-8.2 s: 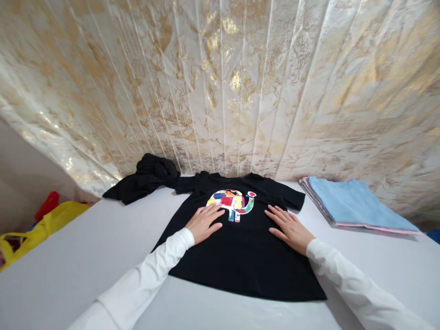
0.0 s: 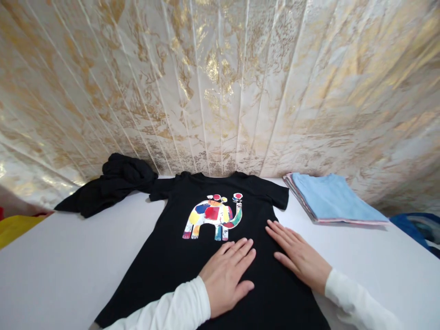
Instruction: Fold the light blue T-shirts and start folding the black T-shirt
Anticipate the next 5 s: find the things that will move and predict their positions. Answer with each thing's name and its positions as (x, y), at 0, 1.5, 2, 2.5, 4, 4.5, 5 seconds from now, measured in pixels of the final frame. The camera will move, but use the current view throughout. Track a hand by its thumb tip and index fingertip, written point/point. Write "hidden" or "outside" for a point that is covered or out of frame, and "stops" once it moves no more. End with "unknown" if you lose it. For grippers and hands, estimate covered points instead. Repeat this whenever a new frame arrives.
black T-shirt with colorful elephant print: (212, 234) (213, 240) (208, 241) (204, 241) (205, 234) (201, 240) (197, 242)
left hand: (252, 287)/(259, 254) outside unknown
right hand: (274, 261)/(263, 234) outside unknown

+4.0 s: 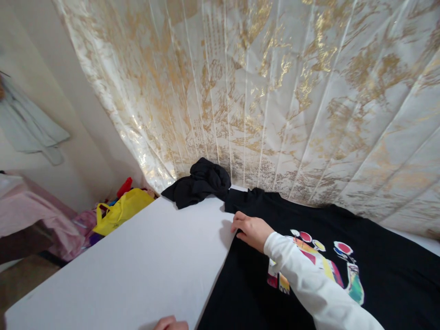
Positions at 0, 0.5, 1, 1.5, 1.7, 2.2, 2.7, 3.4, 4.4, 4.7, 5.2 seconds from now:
black T-shirt with colorful elephant print: (302, 282) (296, 288) (298, 293) (304, 302) (304, 302) (304, 302) (304, 302) (308, 275) (304, 283) stops
right hand: (241, 232)/(233, 233) (236, 225)/(232, 227) (235, 229)/(227, 231) (306, 285)/(298, 253) (338, 327)/(337, 283) outside/(386, 314) unknown

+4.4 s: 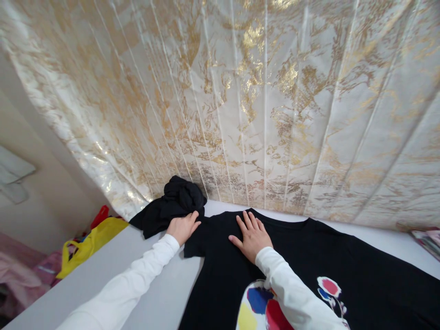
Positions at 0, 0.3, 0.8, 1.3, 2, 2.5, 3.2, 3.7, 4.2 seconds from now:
black T-shirt with colorful elephant print: (282, 314) (279, 318) (280, 320) outside outside outside outside outside outside
left hand: (199, 222)/(196, 218) (197, 254)/(199, 243) (188, 241)/(189, 246) (196, 275)/(190, 289) (208, 283)/(199, 295) (192, 296)/(191, 292) (206, 264)/(196, 265) (205, 267)/(192, 278) (192, 302)/(182, 311)

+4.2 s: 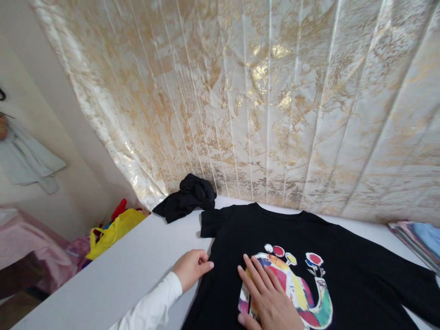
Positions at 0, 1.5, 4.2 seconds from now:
black T-shirt with colorful elephant print: (276, 299) (276, 311) (279, 311)
left hand: (210, 264)/(203, 269) (193, 324)/(183, 329) unknown
right hand: (240, 316)/(237, 268) (244, 322)/(241, 274) (216, 246)/(208, 252)

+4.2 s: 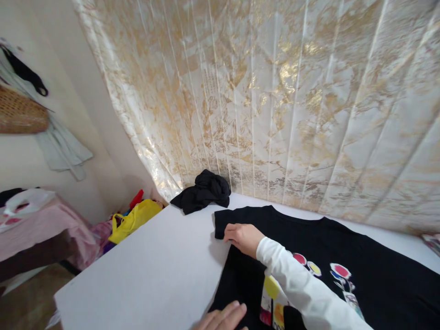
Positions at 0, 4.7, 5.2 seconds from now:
black T-shirt with colorful elephant print: (299, 304) (290, 309) (290, 309)
right hand: (234, 238)/(227, 243) (261, 298)/(253, 256) outside/(259, 291)

